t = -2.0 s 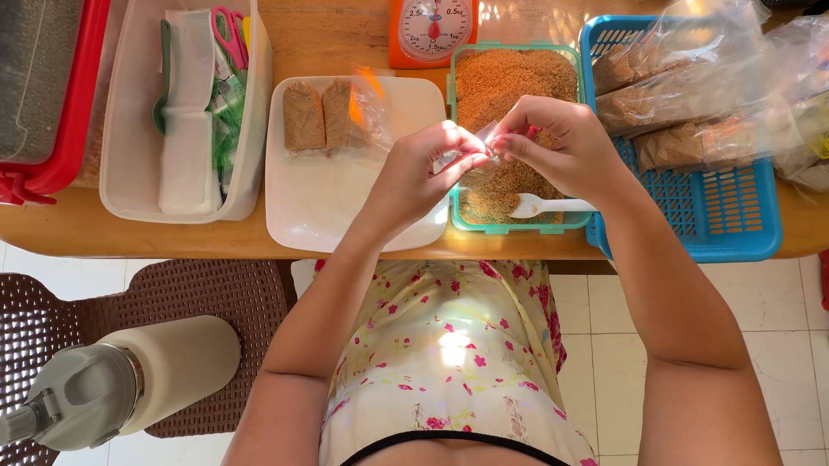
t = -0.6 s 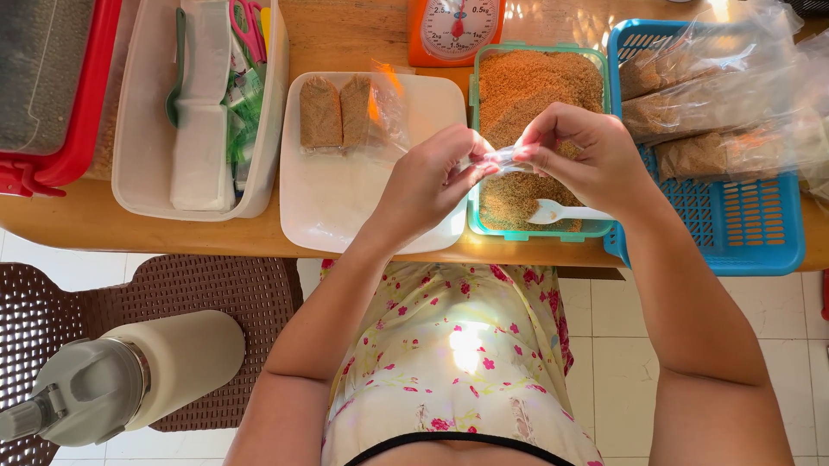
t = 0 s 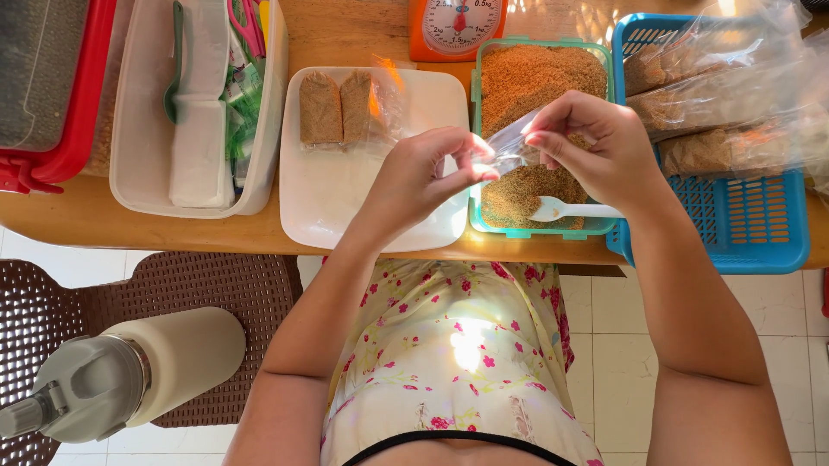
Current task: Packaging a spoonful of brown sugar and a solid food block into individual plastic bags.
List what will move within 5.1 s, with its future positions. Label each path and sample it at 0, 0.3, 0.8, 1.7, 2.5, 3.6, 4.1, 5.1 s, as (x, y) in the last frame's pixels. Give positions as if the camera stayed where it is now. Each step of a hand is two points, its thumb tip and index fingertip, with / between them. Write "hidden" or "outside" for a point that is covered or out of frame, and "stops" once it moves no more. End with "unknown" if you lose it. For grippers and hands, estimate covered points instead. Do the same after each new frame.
small clear plastic bag: (508, 145) (507, 148) (513, 148) (512, 152) (505, 156) (497, 144) (502, 155) (496, 191)
left hand: (489, 166)/(485, 163) (478, 159)/(475, 181) (477, 171)/(456, 193) (483, 185)/(469, 191) (473, 192)/(448, 196) (429, 154)/(436, 165) (462, 178)/(458, 146) (484, 188)/(497, 161)
right hand: (530, 136)/(532, 139) (532, 139)/(533, 138) (549, 121)/(554, 125) (548, 127)/(555, 129) (546, 134)/(546, 133) (555, 122)/(563, 123) (534, 151)/(537, 156) (511, 200)/(512, 178)

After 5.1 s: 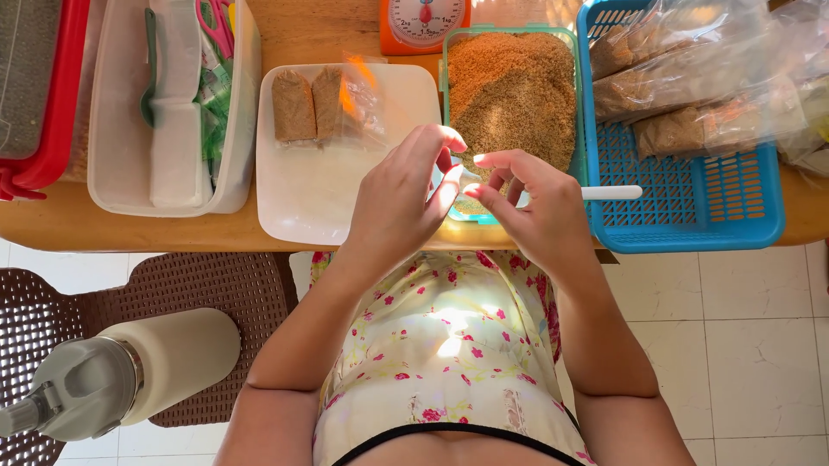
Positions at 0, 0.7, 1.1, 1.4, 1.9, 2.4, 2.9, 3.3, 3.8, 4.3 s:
small clear plastic bag: (462, 177) (458, 178) (459, 185) (472, 178) (473, 174) (476, 171) (479, 173) (486, 173) stops
white plastic spoon: (587, 193) (587, 193) (587, 193) (571, 195) (561, 201) (535, 192) (567, 199) (588, 197) (594, 192) (578, 189)
left hand: (450, 175)/(459, 147) (473, 187)/(453, 162) (453, 181)/(449, 176) (469, 169)/(463, 165) (465, 164)/(461, 166) (468, 161)/(464, 166) (474, 166)/(470, 164) (482, 164)/(479, 166) (487, 162)/(487, 166) (492, 155)/(488, 159)
right hand: (478, 186)/(478, 164) (474, 175)/(476, 179) (476, 175)/(478, 177) (524, 169)/(528, 161) (563, 202)/(584, 212) (530, 196)/(544, 195) (580, 212)/(584, 202) (607, 210)/(613, 206) (614, 208)/(619, 201) (596, 205)/(603, 194)

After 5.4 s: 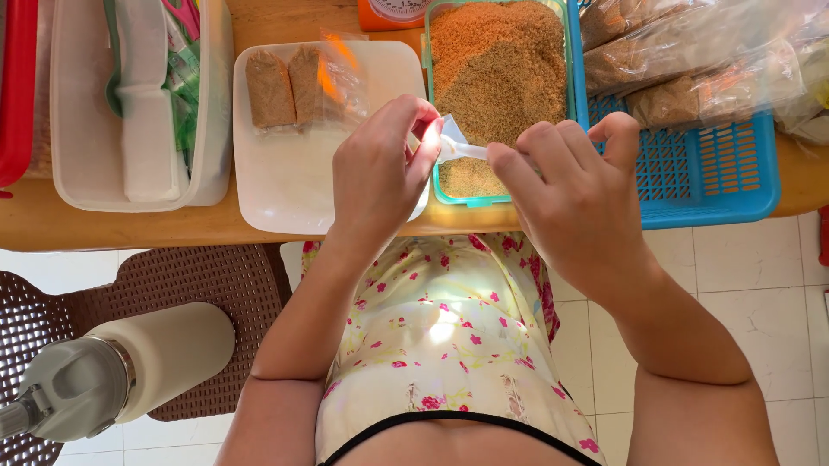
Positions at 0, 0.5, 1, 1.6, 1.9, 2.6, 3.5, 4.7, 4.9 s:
small clear plastic bag: (448, 140) (463, 146) (460, 147) (458, 149) (461, 151) (463, 153) (463, 140) (457, 150) (459, 146)
white plastic spoon: (484, 153) (573, 150) (523, 183) (523, 167) (558, 172) (583, 174) (560, 167) (572, 165) (569, 166)
left hand: (433, 127)/(430, 130) (457, 131)/(452, 136) (453, 129)/(448, 137) (455, 133)/(449, 133) (460, 135)/(451, 138) (461, 143)/(457, 140) (456, 131)/(454, 128) (445, 155)/(452, 135) (450, 150)/(447, 137)
right hand: (512, 137)/(500, 157) (601, 161)/(611, 151) (542, 179)/(546, 188) (531, 175)/(537, 168) (578, 184)/(582, 178) (600, 188)/(607, 184) (577, 181)/(584, 177) (593, 180)/(599, 176) (588, 181)/(596, 177)

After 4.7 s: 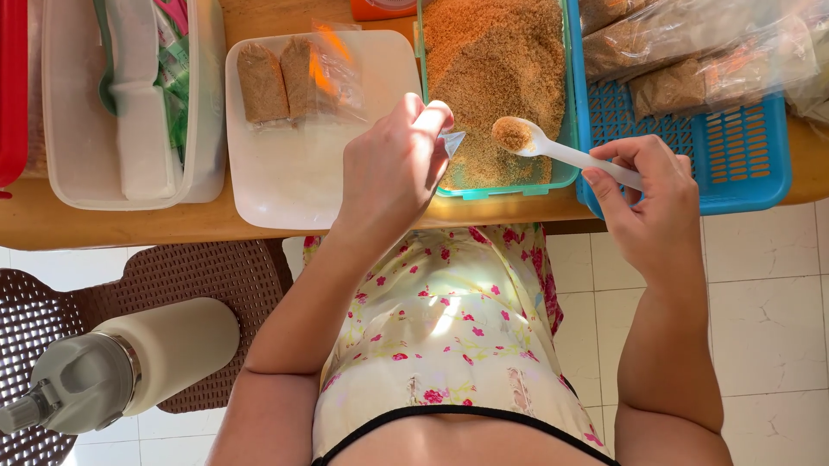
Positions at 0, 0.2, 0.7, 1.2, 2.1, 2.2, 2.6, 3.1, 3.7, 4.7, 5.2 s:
small clear plastic bag: (451, 142) (452, 138) (458, 143) (455, 146) (458, 137) (455, 135) (435, 124) (452, 128) (462, 128) stops
white plastic spoon: (570, 155) (566, 156) (560, 157) (545, 155) (528, 139) (518, 134) (455, 120) (520, 124) (569, 166) (540, 157) (572, 159)
left hand: (438, 148)/(445, 127) (443, 143)/(440, 129) (455, 132)/(458, 114) (461, 119)/(459, 119) (458, 113)/(452, 133) (455, 113)/(449, 135) (425, 96)/(423, 107) (453, 122)/(449, 108) (462, 104)/(459, 111) (458, 109)/(454, 107) (456, 106)/(450, 111)
right hand: (591, 170)/(597, 166) (586, 171)/(594, 167) (580, 171)/(588, 166) (565, 169)/(573, 163) (536, 142)/(545, 140) (521, 137)/(535, 135) (504, 73)/(497, 131) (518, 117)/(540, 127) (576, 166)/(589, 169) (555, 164)/(548, 153) (595, 172)/(604, 167)

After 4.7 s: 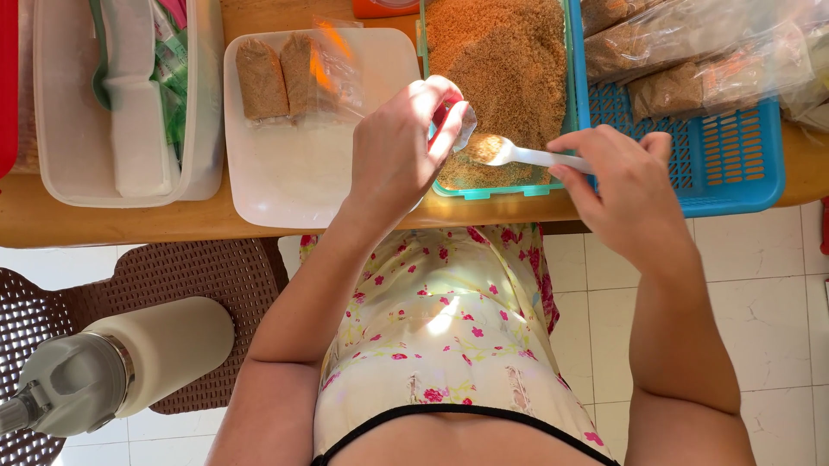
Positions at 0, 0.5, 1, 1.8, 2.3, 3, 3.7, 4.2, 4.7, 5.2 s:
white plastic spoon: (541, 158) (573, 160) (580, 160) (549, 145) (524, 136) (502, 132) (526, 179) (504, 152) (526, 155) (574, 155)
right hand: (557, 165)/(550, 154) (595, 173)/(604, 168) (600, 175)/(609, 167) (570, 157)/(581, 154) (532, 137)/(543, 137) (522, 121)/(536, 145) (541, 179)/(547, 181) (513, 152)/(522, 153) (541, 163)/(546, 162) (597, 171)/(604, 164)

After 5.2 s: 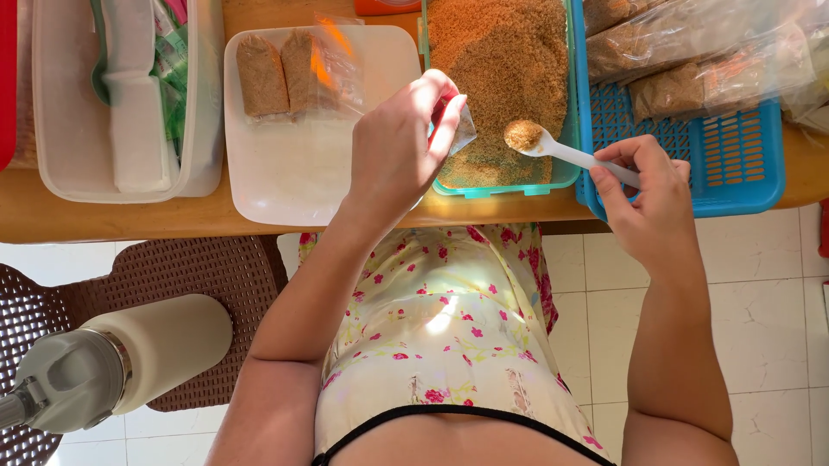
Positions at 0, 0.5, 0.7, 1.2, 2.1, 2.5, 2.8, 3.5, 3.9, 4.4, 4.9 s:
small clear plastic bag: (462, 131) (464, 132) (464, 132) (461, 140) (445, 126) (456, 128) (457, 130) (455, 130) (458, 131) stops
white plastic spoon: (574, 155) (583, 154) (581, 153) (547, 147) (475, 128) (556, 125) (564, 168) (504, 151) (563, 154) (574, 158) (562, 152)
left hand: (459, 99)/(452, 109) (462, 104)/(455, 110) (464, 105)/(455, 111) (466, 107)/(457, 118) (441, 95)/(429, 102) (452, 101)/(441, 112) (451, 102)/(442, 109) (451, 102)/(444, 113) (454, 102)/(446, 114) (457, 105)/(447, 110) (463, 107)/(456, 117)
right hand: (596, 171)/(603, 164) (603, 169)/(612, 163) (603, 170)/(610, 164) (571, 159)/(576, 155) (490, 100)/(516, 146) (584, 122)/(594, 133) (579, 166)/(592, 178) (511, 154)/(513, 154) (585, 166)/(591, 159) (593, 169)/(601, 162) (583, 165)/(591, 157)

